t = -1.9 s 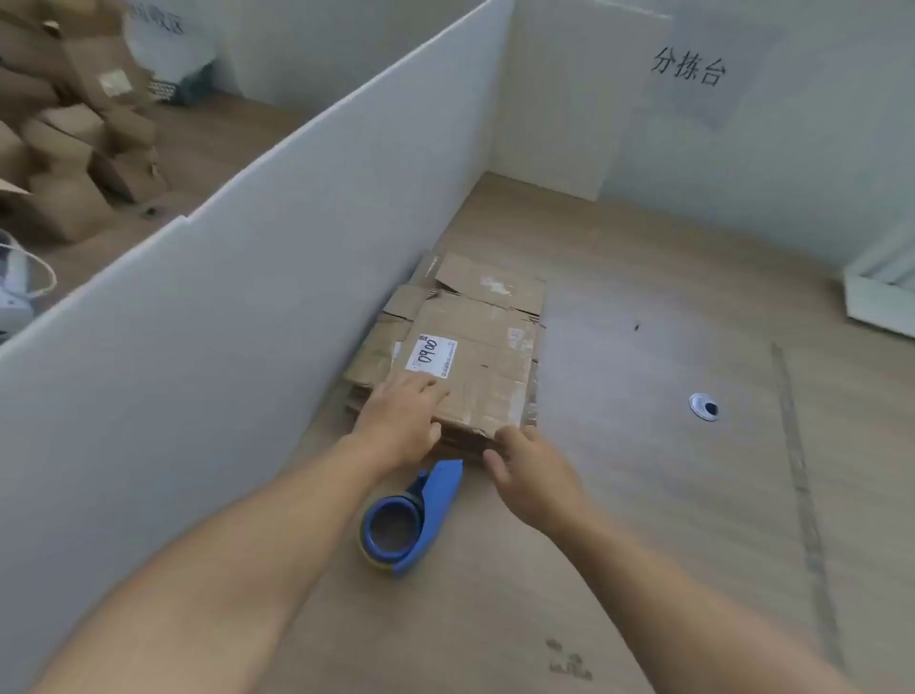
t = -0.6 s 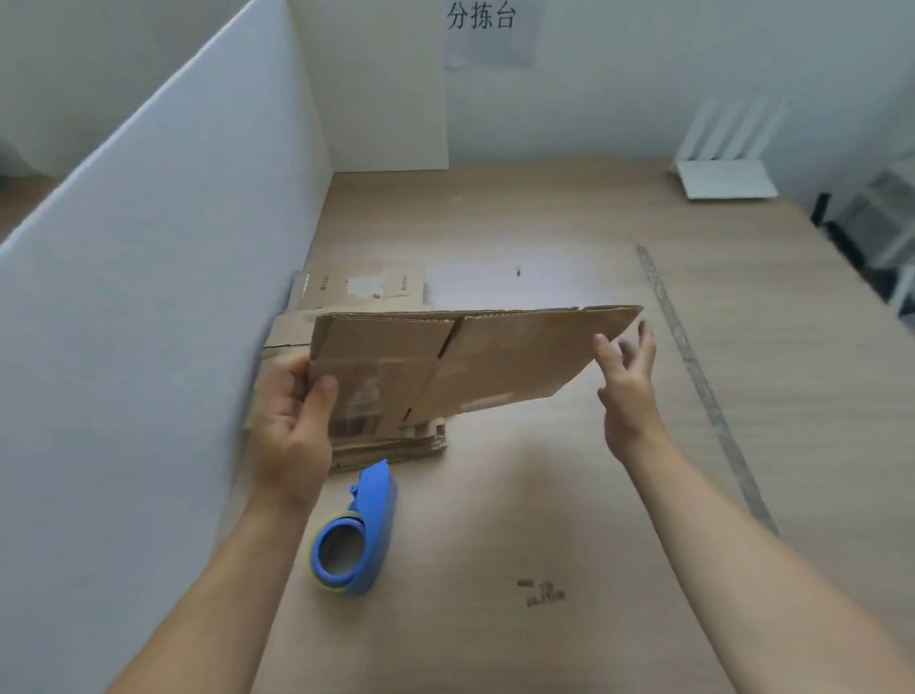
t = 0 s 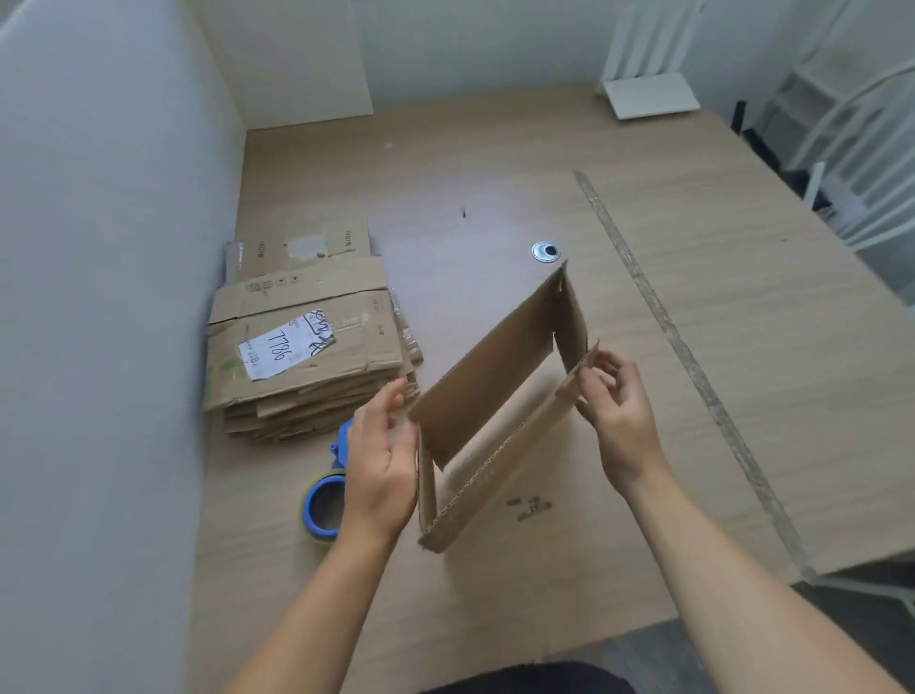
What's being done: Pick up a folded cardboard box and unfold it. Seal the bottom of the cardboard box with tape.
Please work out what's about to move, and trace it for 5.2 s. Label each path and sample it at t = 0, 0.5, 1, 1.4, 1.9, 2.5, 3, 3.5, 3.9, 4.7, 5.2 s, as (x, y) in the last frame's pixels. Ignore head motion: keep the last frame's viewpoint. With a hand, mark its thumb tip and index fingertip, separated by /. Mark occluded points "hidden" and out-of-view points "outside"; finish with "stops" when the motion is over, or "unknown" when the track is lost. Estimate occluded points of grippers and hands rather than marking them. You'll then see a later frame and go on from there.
brown cardboard box: (500, 408) (497, 481) (502, 479) (502, 475) (504, 469) (524, 461) (517, 490) (517, 488) (517, 491) (504, 494) (509, 494)
blue tape dispenser: (332, 489) (332, 489) (332, 489) (332, 489) (332, 489) (332, 489) (332, 489) (332, 489) (332, 489) (332, 489) (335, 469)
left hand: (412, 420)/(415, 382) (384, 534)/(382, 486) (428, 556)/(415, 506) (419, 520)/(377, 450) (424, 499)/(420, 467) (465, 498)/(446, 475) (457, 517)/(442, 494) (490, 533)/(448, 470) (484, 529)/(448, 485) (417, 499)/(406, 468) (358, 476)/(327, 435)
right hand: (582, 364)/(587, 350) (601, 476)/(587, 413) (600, 481)/(585, 464) (585, 459)/(608, 391) (581, 450)/(603, 389) (590, 430)/(588, 395) (585, 481)/(585, 448) (587, 471)/(579, 453) (533, 494)/(529, 463) (487, 506)/(478, 478) (488, 507)/(478, 479)

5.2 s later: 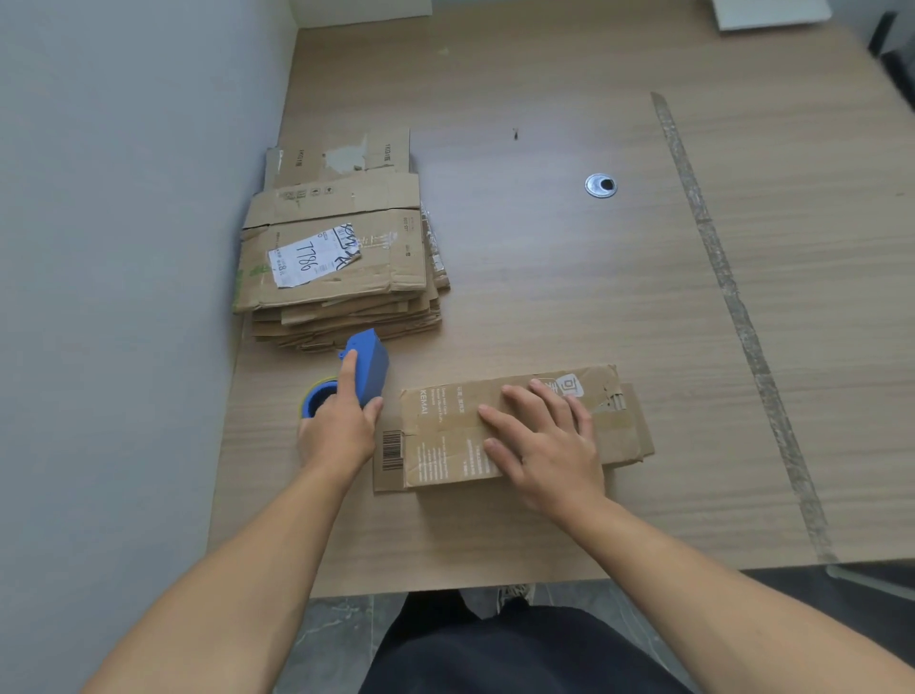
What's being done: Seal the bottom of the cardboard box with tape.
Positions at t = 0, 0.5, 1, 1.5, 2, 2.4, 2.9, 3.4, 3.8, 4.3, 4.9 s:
brown cardboard box: (512, 428) (518, 427) (530, 424) (531, 421) (524, 417) stops
blue tape dispenser: (347, 382) (420, 379) (479, 426) (475, 434) (467, 432) (466, 430) (465, 429) (500, 424) (536, 410) (538, 410) (555, 420)
left hand: (370, 393)/(343, 350) (413, 412)/(422, 351) (449, 461)/(485, 404) (463, 473)/(488, 420) (450, 464)/(461, 434) (442, 471)/(464, 436) (440, 472)/(464, 436) (476, 472)/(484, 405) (528, 436)/(534, 366) (529, 436)/(536, 367) (551, 448)/(531, 397)
right hand: (490, 438)/(485, 411) (517, 420)/(507, 372) (542, 421)/(524, 379) (534, 426)/(521, 407) (527, 435)/(513, 414) (518, 444)/(514, 437) (519, 425)/(527, 437) (565, 405)/(549, 400) (595, 407)/(603, 409) (593, 430)/(566, 410) (615, 412)/(610, 413)

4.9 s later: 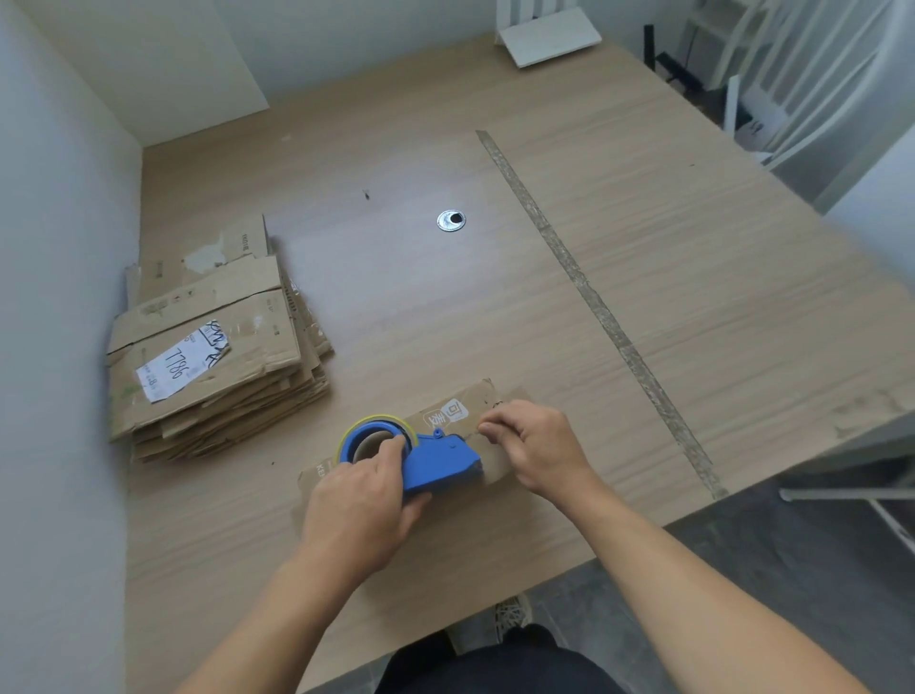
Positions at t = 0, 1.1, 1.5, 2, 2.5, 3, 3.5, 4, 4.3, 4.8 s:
brown cardboard box: (412, 454) (412, 454) (417, 455) (411, 458) (410, 470) (401, 472) stops
blue tape dispenser: (409, 455) (403, 454) (403, 453) (402, 455) (392, 454) (350, 474) (356, 479) (352, 480) (349, 481) (337, 481)
left hand: (432, 479)/(404, 437) (427, 483)/(400, 450) (428, 476)/(403, 448) (421, 483)/(393, 449) (404, 476)/(367, 460) (347, 485)/(314, 473) (365, 485)/(326, 475) (358, 489)/(320, 481) (357, 485)/(320, 479) (345, 477)/(305, 479)
right hand: (483, 426)/(481, 428) (506, 406)/(505, 409) (521, 398)/(516, 409) (471, 475)/(469, 377) (480, 486)/(455, 393) (478, 482)/(442, 426) (473, 484)/(449, 419) (439, 491)/(438, 424) stops

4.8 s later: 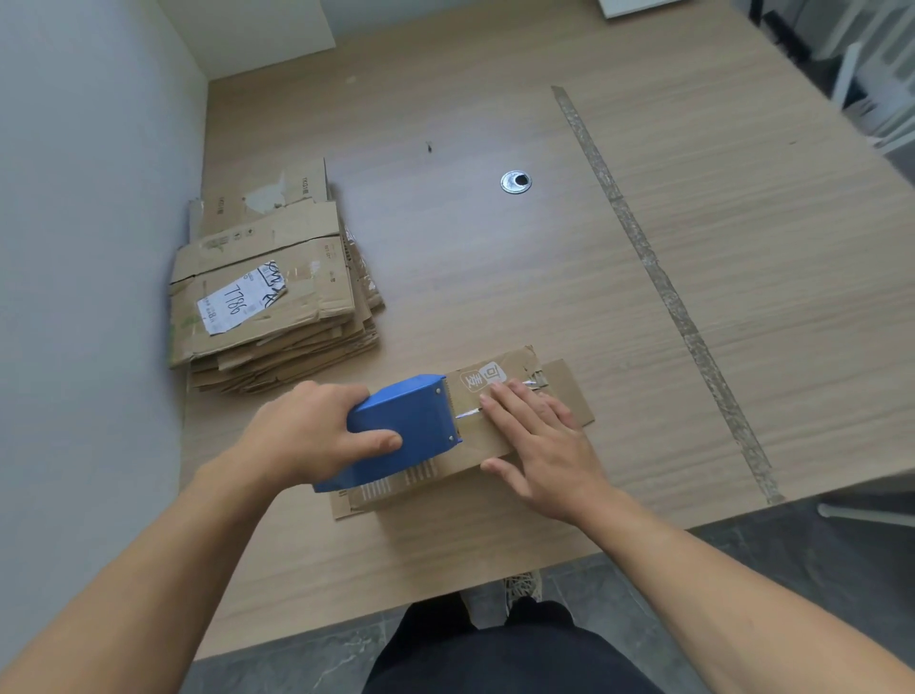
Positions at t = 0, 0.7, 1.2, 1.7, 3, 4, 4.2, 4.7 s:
brown cardboard box: (450, 428) (448, 424) (440, 425) (435, 425) (443, 375) stops
blue tape dispenser: (389, 432) (294, 458) (238, 482) (255, 478) (340, 509) (303, 527) (327, 514) (349, 503)
left hand: (398, 430)/(358, 426) (302, 450)/(291, 454) (245, 483)/(258, 474) (261, 473)/(266, 476) (345, 494)/(355, 505) (310, 514)/(296, 527) (338, 495)/(321, 511) (356, 477)/(328, 503)
right hand: (486, 454)/(491, 393) (484, 453)/(485, 396) (485, 454)/(486, 399) (479, 453)/(484, 397) (386, 466)/(390, 401) (387, 452)/(379, 407) stops

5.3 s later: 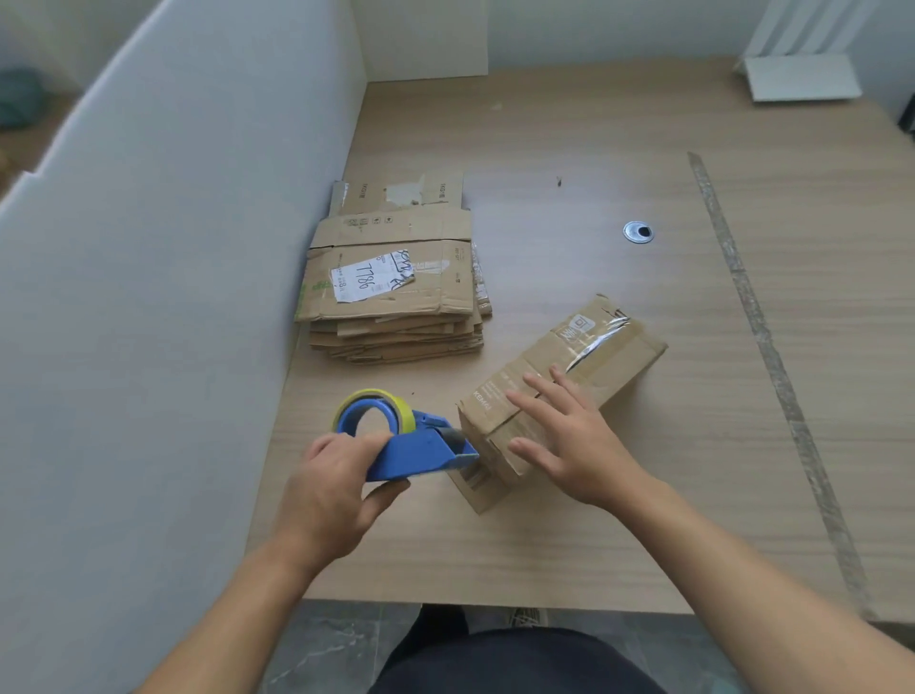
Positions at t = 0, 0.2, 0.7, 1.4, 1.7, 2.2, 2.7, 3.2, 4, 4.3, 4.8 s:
brown cardboard box: (559, 391) (563, 390) (563, 390) (563, 390) (563, 390) (560, 390) (515, 382) (525, 377) stops
blue tape dispenser: (405, 439) (413, 434) (430, 426) (444, 436) (455, 446) (393, 430) (395, 458) (438, 452) (452, 452) stops
left hand: (403, 477)/(386, 443) (407, 463)/(399, 434) (408, 443)/(415, 439) (434, 463)/(419, 428) (452, 484)/(442, 429) (393, 462)/(380, 430) (400, 479)/(389, 443) (429, 472)/(421, 448) (460, 452)/(438, 445) (469, 444)/(447, 444) (471, 439)/(446, 438)
right hand: (511, 438)/(508, 390) (501, 441)/(490, 395) (520, 432)/(510, 425) (529, 425)/(525, 429) (538, 441)/(531, 426) (512, 411)/(514, 401) (509, 444)/(500, 408) (544, 402)/(548, 398) (575, 441)/(576, 448) stops

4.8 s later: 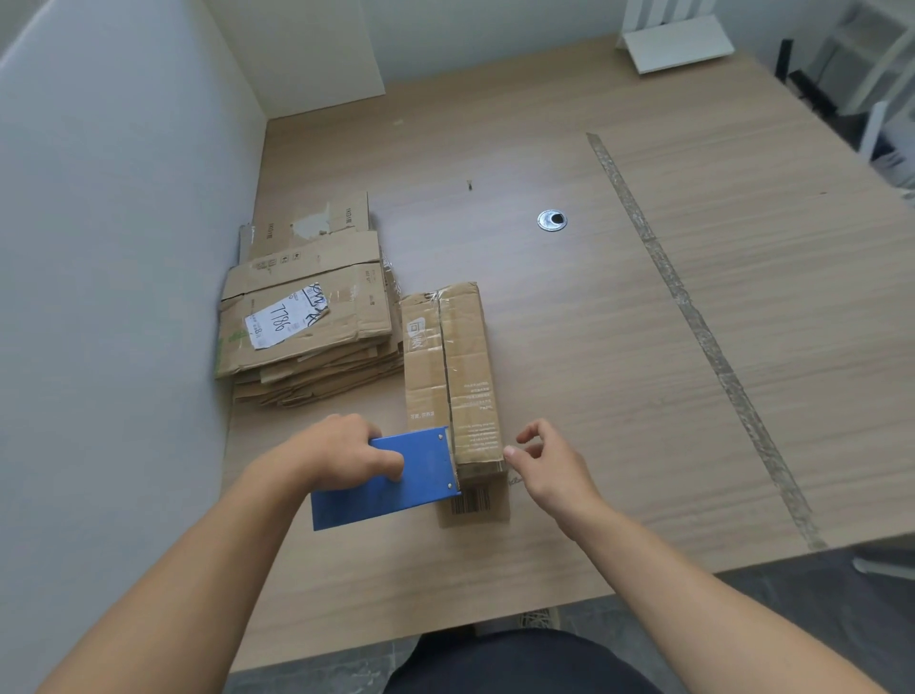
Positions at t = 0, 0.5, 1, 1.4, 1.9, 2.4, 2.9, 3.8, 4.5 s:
blue tape dispenser: (386, 478) (385, 477) (389, 474) (385, 475) (355, 482) (334, 484) (348, 474) (356, 472) (338, 470)
left hand: (400, 468)/(381, 471) (401, 467)/(381, 472) (405, 464)/(384, 471) (398, 466)/(385, 471) (367, 473)/(346, 475) (342, 477)/(327, 479) (347, 475)/(333, 471) (354, 483)/(336, 474) (332, 479)/(317, 471)
right hand: (507, 445)/(516, 447) (493, 464)/(500, 484) (505, 462)/(479, 425) (483, 466)/(457, 441) (480, 461)/(461, 440) (481, 462)/(461, 443) (480, 463)/(460, 446) (451, 472)/(425, 443) (437, 466)/(427, 448)

